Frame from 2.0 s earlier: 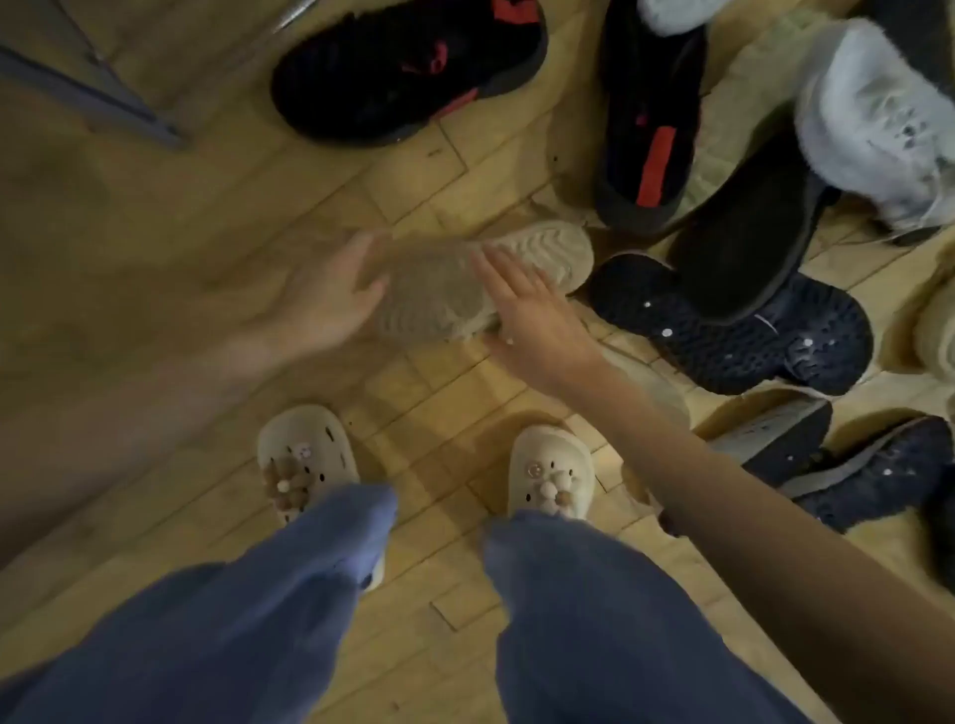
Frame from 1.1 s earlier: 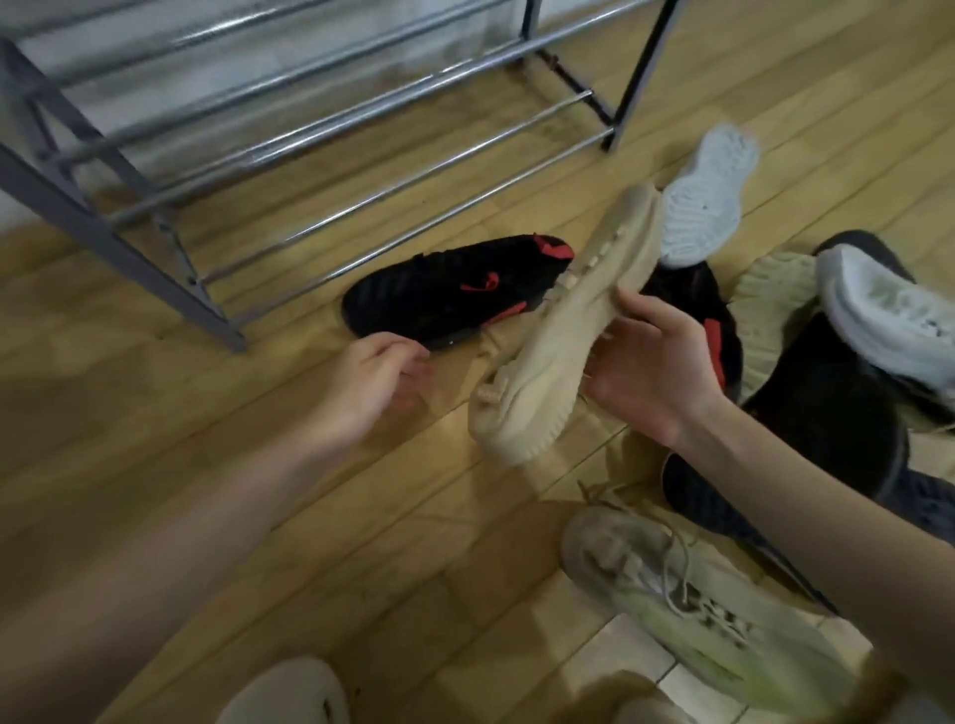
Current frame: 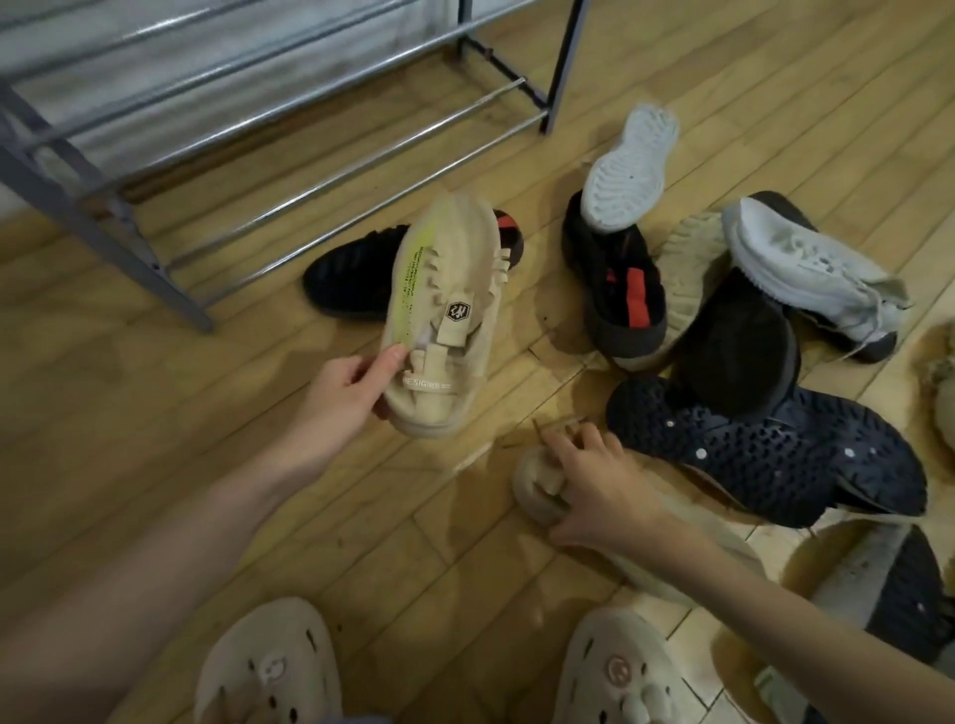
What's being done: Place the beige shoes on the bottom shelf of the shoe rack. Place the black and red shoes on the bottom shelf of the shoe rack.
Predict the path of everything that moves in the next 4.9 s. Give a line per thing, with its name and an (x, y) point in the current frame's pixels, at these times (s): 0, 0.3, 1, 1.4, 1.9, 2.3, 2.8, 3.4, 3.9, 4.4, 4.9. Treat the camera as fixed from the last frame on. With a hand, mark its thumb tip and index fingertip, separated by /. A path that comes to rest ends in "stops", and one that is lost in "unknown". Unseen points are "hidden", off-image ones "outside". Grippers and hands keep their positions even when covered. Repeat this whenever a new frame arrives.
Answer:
beige shoe with lime accent: (443, 311) (332, 254) (290, 293) (275, 288) (243, 241) (193, 224) (192, 230) (189, 237) stops
beige shoe with lime accent: (634, 522) (467, 393) (468, 356) (463, 348) (375, 200) (289, 159) (279, 170) (281, 179) stops
black and red shoe: (373, 272) (373, 272) (373, 272) (373, 272) (373, 272) (373, 272) (373, 272) (418, 267) (449, 331) stops
left hand: (403, 343)/(414, 382) (282, 281)/(311, 319) (253, 328)/(276, 340) (237, 320)/(265, 336) (216, 274)/(247, 283) (176, 246)/(224, 280) (218, 290)/(213, 301) (342, 326)/(340, 324) (389, 363)/(393, 368) (500, 389)/(459, 375) (488, 395)/(454, 381)
right hand: (544, 527)/(542, 423) (424, 452)/(385, 320) (410, 423)/(476, 323) (422, 429)/(473, 332) (393, 268)/(364, 194) (296, 226)/(282, 169) (319, 234)/(312, 185) (483, 297)/(481, 224) (474, 369)/(514, 355) (565, 337)/(654, 267) (590, 264)/(637, 266)

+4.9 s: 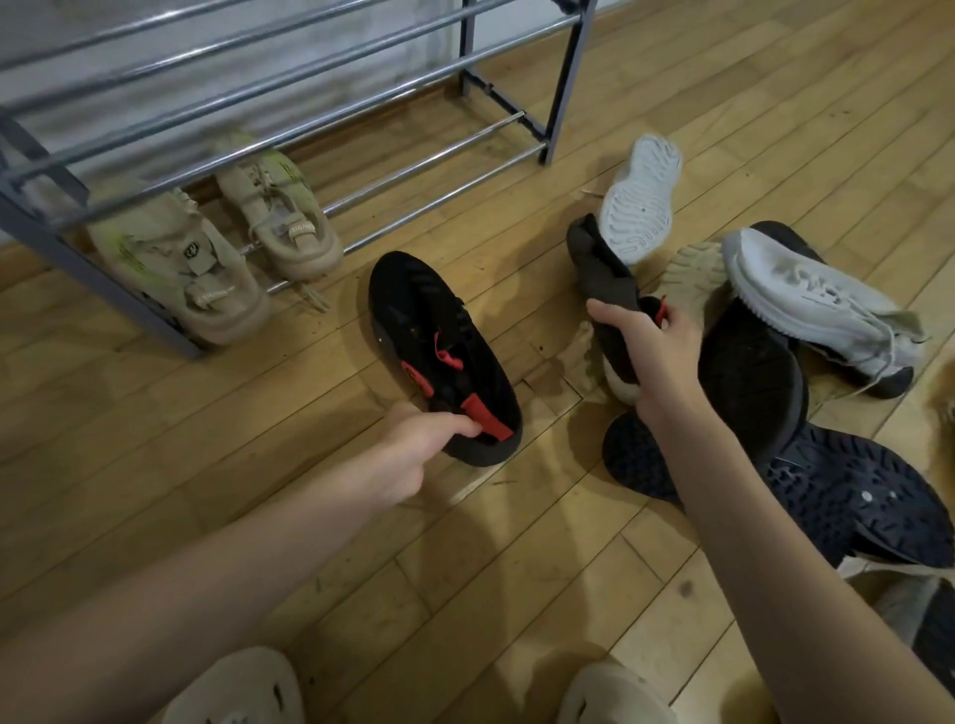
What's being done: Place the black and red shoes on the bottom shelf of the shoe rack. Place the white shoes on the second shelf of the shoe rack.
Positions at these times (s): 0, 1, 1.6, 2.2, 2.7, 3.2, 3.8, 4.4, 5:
black and red shoe: (443, 358) (391, 175) (403, 136) (396, 171) stops
black and red shoe: (615, 299) (490, 140) (476, 109) (478, 126) stops
white lace-up shoe: (640, 199) (640, 199) (640, 199) (632, 200) (602, 247) (583, 335) (618, 302) (508, 310) (438, 381)
white lace-up shoe: (821, 303) (821, 303) (821, 303) (821, 303) (821, 303) (821, 303) (821, 303) (813, 292) (510, 335)
left hand: (478, 429)/(444, 414) (407, 236)/(391, 236) (421, 191)/(404, 197) (415, 225)/(418, 223) (446, 267)/(449, 261) (492, 250)/(481, 274) (510, 313)/(518, 305) (462, 353)/(466, 332) (378, 310)/(394, 341)
right hand: (583, 297)/(634, 298) (479, 168)/(523, 134) (471, 173)/(513, 122) (590, 262)/(638, 219) (630, 272)/(607, 271) (669, 364)/(690, 373) (768, 275)/(761, 266) (765, 282)/(770, 267) (536, 380)/(498, 350)

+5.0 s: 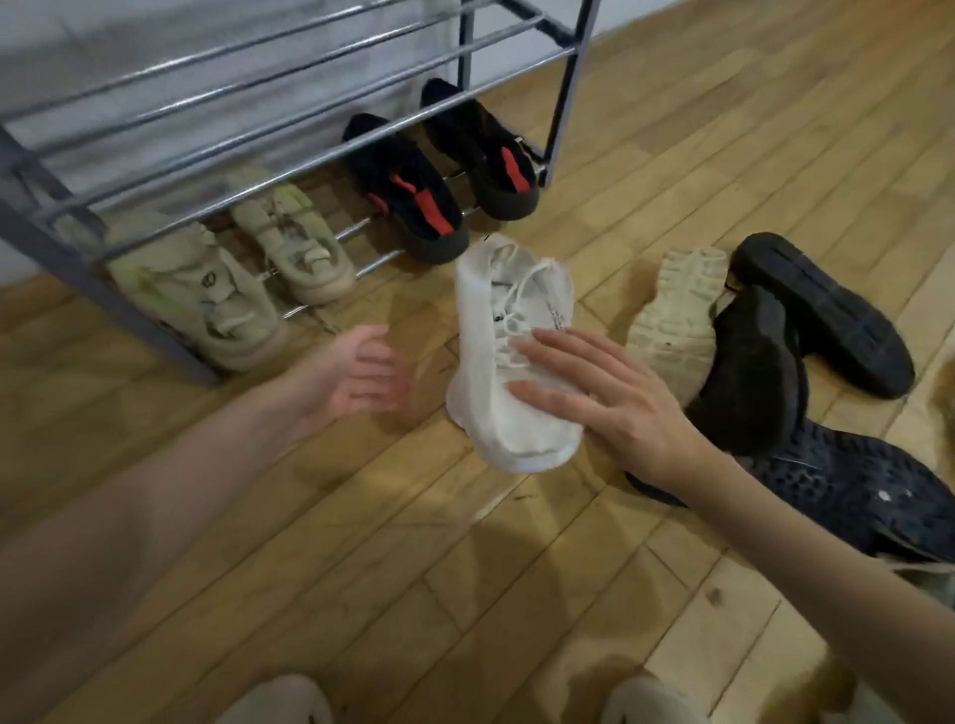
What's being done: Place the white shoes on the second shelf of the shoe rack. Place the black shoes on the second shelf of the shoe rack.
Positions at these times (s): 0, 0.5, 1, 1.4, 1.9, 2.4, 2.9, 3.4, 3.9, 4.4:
white lace-up shoe: (457, 400) (457, 400) (508, 342) (521, 351) (569, 238) (509, 175) (293, 91) (244, 104) (277, 143) (277, 143)
white lace-up shoe: (518, 352) (469, 400) (367, 422) (345, 438) (369, 369) (322, 219) (89, 143) (57, 138) (63, 141) hidden
left hand: (392, 333)/(407, 362) (375, 352)/(383, 350) (245, 429)/(266, 409) (211, 437)/(233, 434) (262, 392)/(294, 384) (233, 302)/(253, 266) (144, 188)/(149, 181) (96, 159)/(114, 191) (252, 286)/(269, 294) (532, 396)/(538, 393)
right hand: (552, 395)/(514, 367) (534, 403)/(502, 341) (451, 353)/(547, 325) (476, 388)/(561, 338) (528, 294)/(583, 244) (482, 248)/(530, 177) (263, 116)/(298, 52) (205, 131)/(257, 82) (449, 325)/(467, 250) (685, 438)/(699, 398)

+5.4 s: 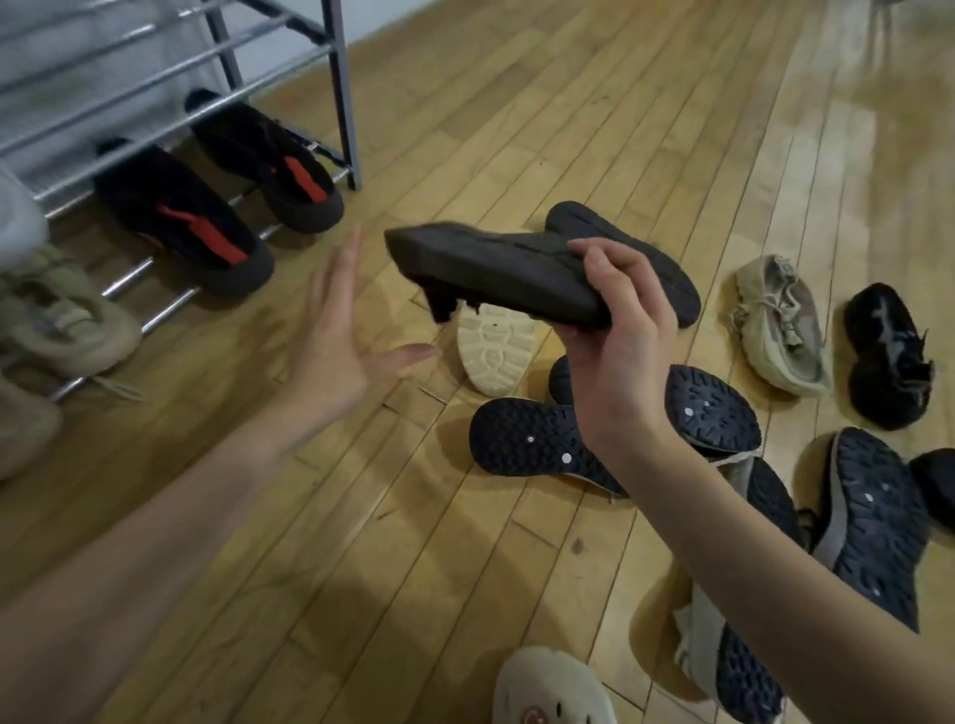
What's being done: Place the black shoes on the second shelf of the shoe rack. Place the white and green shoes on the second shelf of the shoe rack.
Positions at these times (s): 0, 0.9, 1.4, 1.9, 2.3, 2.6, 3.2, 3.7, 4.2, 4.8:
black sneaker with grey lettering: (500, 275) (429, 311) (448, 308) (335, 315) (342, 345) (340, 362) (159, 136) (73, 31) (69, 66) (91, 113)
black sneaker with grey lettering: (634, 257) (620, 254) (613, 256) (558, 199) (514, 305) (511, 308) (347, 52) outside (223, 7) (264, 56)
left hand: (431, 346)/(361, 226) (418, 277)/(420, 306) (433, 277)/(440, 304) (304, 293)/(319, 311) (310, 324)/(326, 343) (319, 345)/(329, 369) (72, 92)/(132, 151) outside/(46, 52) (11, 30)/(37, 68) (316, 282)/(319, 258)
right hand: (582, 262)/(567, 255) (588, 277)/(593, 226) (576, 261)/(602, 210) (535, 224)/(623, 190) (529, 345)/(605, 290) (528, 359)/(586, 315) (372, 155)/(473, 126) (238, 41)/(326, 39) (268, 96)/(329, 76) (469, 296)/(476, 262)

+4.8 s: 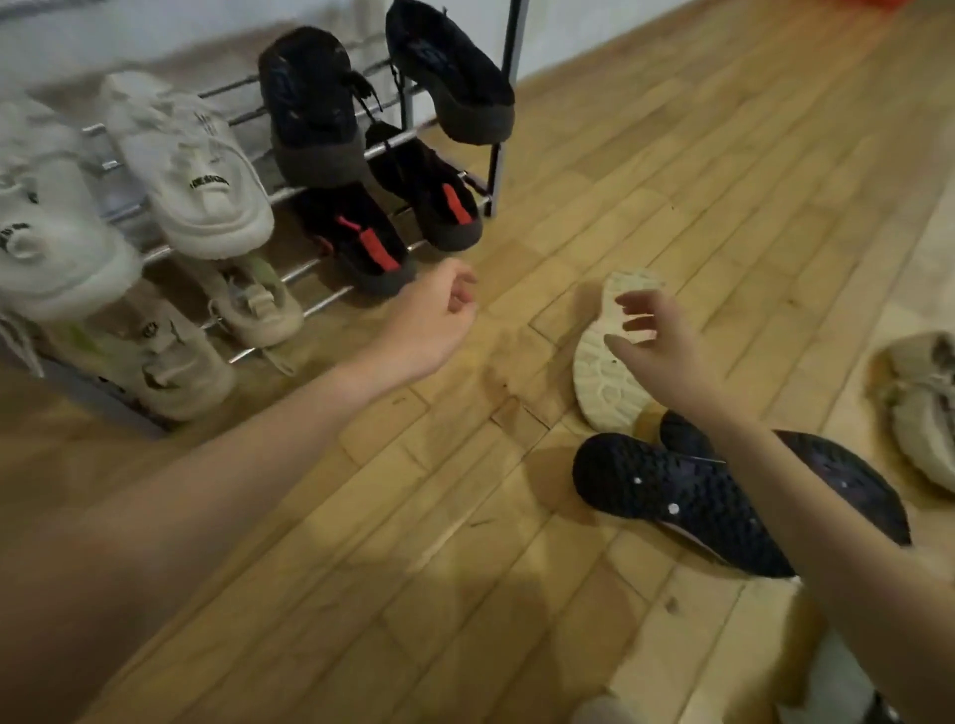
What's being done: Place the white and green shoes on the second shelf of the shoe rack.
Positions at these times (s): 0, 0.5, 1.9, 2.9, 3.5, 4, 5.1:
white and green sneaker with dark sole: (683, 502) (689, 498) (569, 398) (582, 413) (658, 475) (622, 475) (620, 486)
white and green sneaker with dark sole: (843, 679) (843, 679) (843, 679) (843, 679) (888, 691) (843, 594) (489, 382)
black sneaker with green stripes: (806, 475) (806, 475) (789, 481) (757, 531) (764, 514) stops
left hand: (473, 299)/(477, 277) (561, 448)/(562, 436) (521, 464)/(527, 429) (538, 488)/(548, 450) (598, 545)/(613, 500) (570, 549)/(556, 496) (428, 440)/(435, 449)
right hand: (607, 332)/(618, 300) (710, 544)/(726, 452) (700, 485)/(719, 396) (681, 615)/(745, 567) (834, 696)/outside (844, 684)/(882, 617) (550, 508)/(643, 539)

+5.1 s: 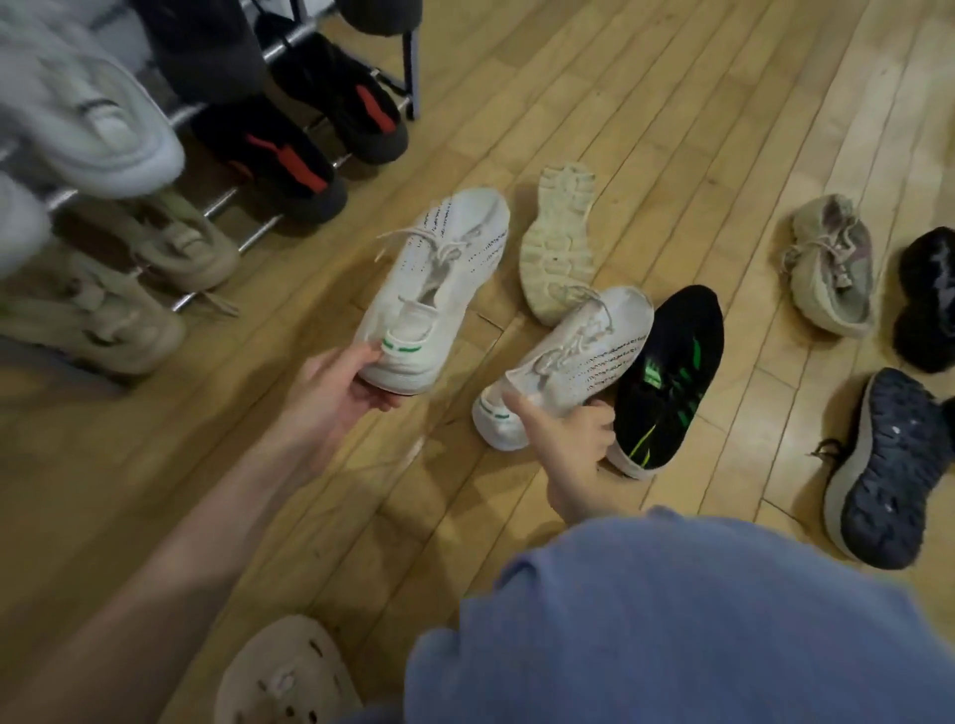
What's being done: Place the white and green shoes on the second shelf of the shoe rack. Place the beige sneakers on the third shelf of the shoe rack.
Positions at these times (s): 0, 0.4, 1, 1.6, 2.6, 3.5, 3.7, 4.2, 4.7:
white and green sneaker with dark sole: (564, 366) (546, 338) (524, 355) (495, 218) outside outside outside hidden hidden
white and green sneaker with dark sole: (434, 290) (362, 275) (302, 234) (270, 101) outside outside hidden hidden hidden
beige sneaker with chunky sole: (558, 242) (558, 242) (558, 242) (558, 242) (558, 242) (558, 242) (558, 242) (566, 233) (587, 215)
left hand: (388, 350)/(396, 359) (296, 320)/(312, 328) (229, 287)/(262, 282) (173, 193)/(210, 194) outside (243, 83)/(261, 81) (448, 105)/(457, 107) (507, 222)/(510, 222) (475, 238)/(471, 228)
right hand: (506, 393)/(586, 406) (508, 333)/(555, 366) (485, 386)/(488, 393) (502, 229)/(490, 240) outside (485, 71)/(492, 38) (657, 146)/(660, 128) (559, 296)/(592, 241) (599, 233)/(599, 231)

